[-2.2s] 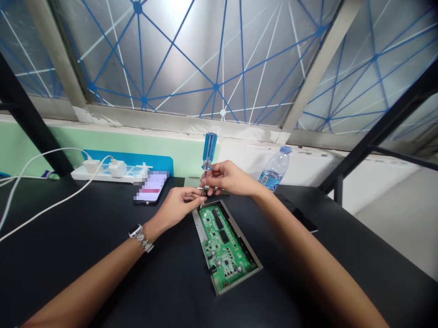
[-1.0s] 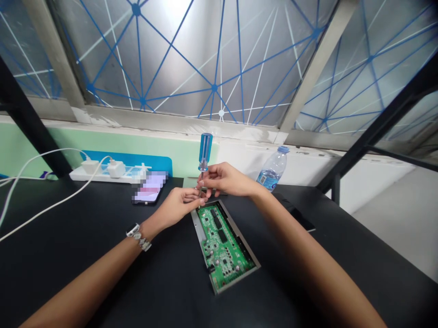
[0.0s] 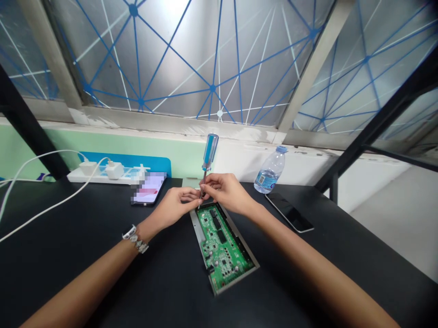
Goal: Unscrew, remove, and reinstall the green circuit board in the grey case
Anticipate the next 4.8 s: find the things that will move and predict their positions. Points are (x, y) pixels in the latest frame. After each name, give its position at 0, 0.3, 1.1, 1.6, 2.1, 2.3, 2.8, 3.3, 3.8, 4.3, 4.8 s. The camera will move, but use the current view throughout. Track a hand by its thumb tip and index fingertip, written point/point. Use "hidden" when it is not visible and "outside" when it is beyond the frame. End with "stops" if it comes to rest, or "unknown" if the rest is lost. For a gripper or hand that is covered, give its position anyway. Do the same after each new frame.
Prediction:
blue-handled screwdriver: (206, 169) (232, 168) (241, 193) (237, 195) (240, 197) (240, 196) (241, 196) (242, 194) (242, 193) (243, 193) (243, 189)
small silver screw: hidden hidden (199, 211) (197, 207) (167, 208) (167, 209) hidden hidden hidden hidden hidden
left hand: (204, 202)/(204, 199) (194, 210)/(196, 206) (195, 213)/(198, 217) (194, 208)/(196, 211) (163, 204)/(163, 209) (162, 206)/(163, 210) (170, 205)/(172, 207) (194, 208)/(199, 209) (196, 208)/(197, 211) (195, 210)/(197, 211) (191, 215)/(190, 213)
right hand: (201, 187)/(202, 190) (220, 180)/(221, 180) (225, 199)/(235, 197) (226, 198)/(232, 197) (228, 197)/(236, 197) (228, 197)/(236, 196) stops

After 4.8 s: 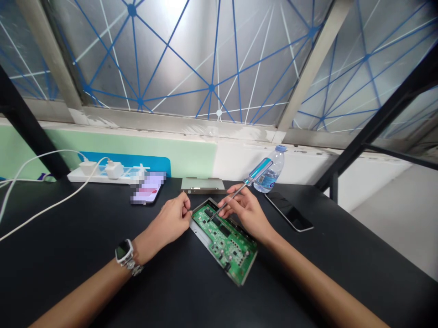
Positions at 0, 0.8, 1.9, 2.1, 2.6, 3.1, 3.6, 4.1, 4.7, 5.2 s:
blue-handled screwdriver: (242, 188) (248, 186) (245, 188) (244, 188) (245, 189) (244, 188) (252, 185) (252, 184) (247, 203) (239, 217)
green circuit board: (224, 240) (220, 219) (220, 221) (219, 221) (219, 221) (219, 220) (218, 220) (214, 224) (198, 226) (197, 225)
grey metal case tray: (223, 241) (220, 222) (220, 224) (219, 223) (219, 224) (219, 223) (218, 223) (213, 226) (201, 229) (200, 229)
left hand: (189, 214)/(189, 212) (205, 233)/(206, 233) (217, 255)/(208, 244) (205, 245)/(210, 245) (204, 218)/(197, 229) (211, 246)/(212, 241) (201, 222)/(207, 208) (194, 222)/(192, 222) (201, 238)/(189, 240) (180, 208)/(180, 206)
right hand: (226, 197)/(232, 193) (232, 192)/(238, 189) (228, 196)/(234, 192) (228, 195)/(234, 192) (229, 195)/(234, 192) (228, 195)/(234, 192) (237, 189)/(242, 186) (239, 187)/(244, 185) (236, 193)/(237, 196) (237, 213)/(238, 212)

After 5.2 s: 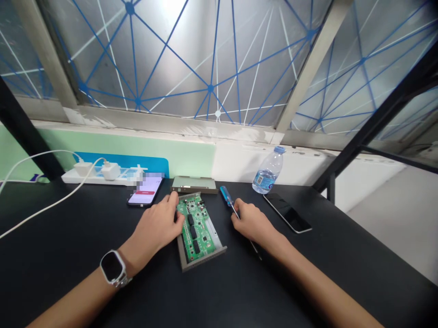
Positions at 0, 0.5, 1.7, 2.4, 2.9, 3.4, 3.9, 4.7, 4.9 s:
blue-handled screwdriver: (238, 219) (230, 205) stops
green circuit board: (196, 228) (198, 227) (214, 206) (202, 213) (200, 212) (197, 217) (191, 215) (195, 196) (196, 201)
left hand: (178, 210)/(178, 208) (181, 209)/(180, 210) (194, 203)/(197, 207) (187, 205)/(197, 200) (187, 200)/(190, 200) (191, 201)/(197, 200) (186, 203)/(193, 202) (185, 196)/(186, 197) (188, 201)/(187, 202)
right hand: (236, 215)/(237, 214) (201, 217)/(209, 221) (215, 195)/(222, 206) (217, 213)/(218, 220) (210, 251)/(208, 211) (197, 284)/(203, 216) (197, 278)/(197, 221) (214, 212)/(218, 226) (213, 213)/(213, 225)

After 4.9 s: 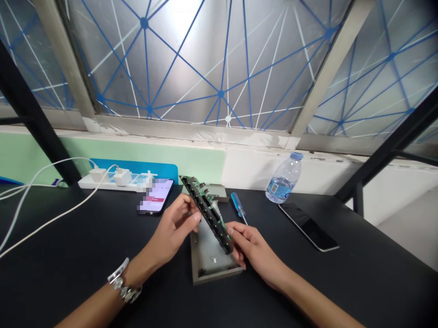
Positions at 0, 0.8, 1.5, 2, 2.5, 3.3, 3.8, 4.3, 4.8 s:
left hand: (200, 213)/(198, 214) (211, 225)/(205, 227) (220, 227)/(208, 211) (171, 197)/(200, 226) (205, 211)/(208, 228) (178, 196)/(192, 196) (177, 196)/(190, 196) (185, 198)/(188, 186) (179, 192)/(189, 196)
right hand: (225, 227)/(225, 239) (222, 235)/(222, 247) (223, 253)/(225, 232) (240, 223)/(239, 217) (247, 226)/(240, 219) (241, 214)/(238, 213) (245, 213)/(235, 209) (241, 227)/(235, 210) (241, 228)/(249, 195)

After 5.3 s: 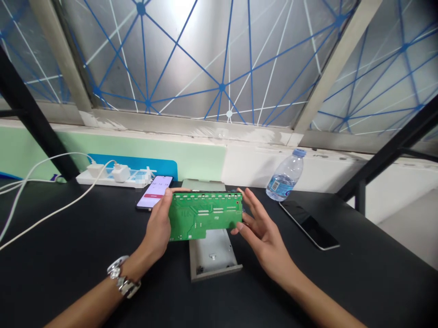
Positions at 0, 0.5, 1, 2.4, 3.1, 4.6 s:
green circuit board: (205, 214) (210, 217) (217, 224) (209, 213) (210, 223) (223, 209)
left hand: (172, 189)/(186, 191) (165, 190)/(195, 198) (174, 201)/(201, 209) (200, 210)/(202, 187) (199, 200)/(198, 181) (204, 220)/(206, 218)
right hand: (241, 222)/(248, 189) (249, 223)/(251, 195) (269, 232)/(248, 231) (224, 261)/(217, 236) (230, 228)/(232, 219) (253, 209)/(246, 219)

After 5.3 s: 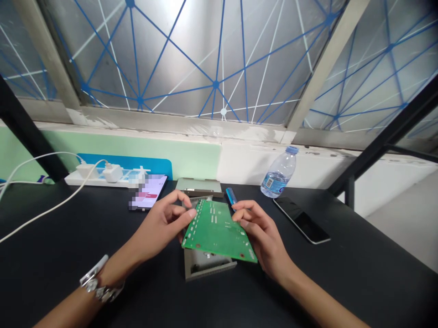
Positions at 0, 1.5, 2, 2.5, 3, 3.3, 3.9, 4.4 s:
green circuit board: (218, 231) (204, 227) (202, 219) (206, 215) (208, 224) (208, 217) (212, 214) (211, 216)
left hand: (198, 210)/(190, 210) (204, 221)/(209, 203) (195, 206)/(201, 194) (194, 208)/(197, 198) (199, 216)/(206, 193) (202, 208)/(208, 194) (194, 208)/(198, 193) (196, 213)/(211, 208)
right hand: (240, 218)/(236, 211) (207, 305)/(213, 215) (213, 284)/(215, 217) (218, 234)/(213, 230) (220, 244)/(204, 221) (223, 268)/(204, 222) (229, 228)/(235, 239) (232, 221)/(221, 218)

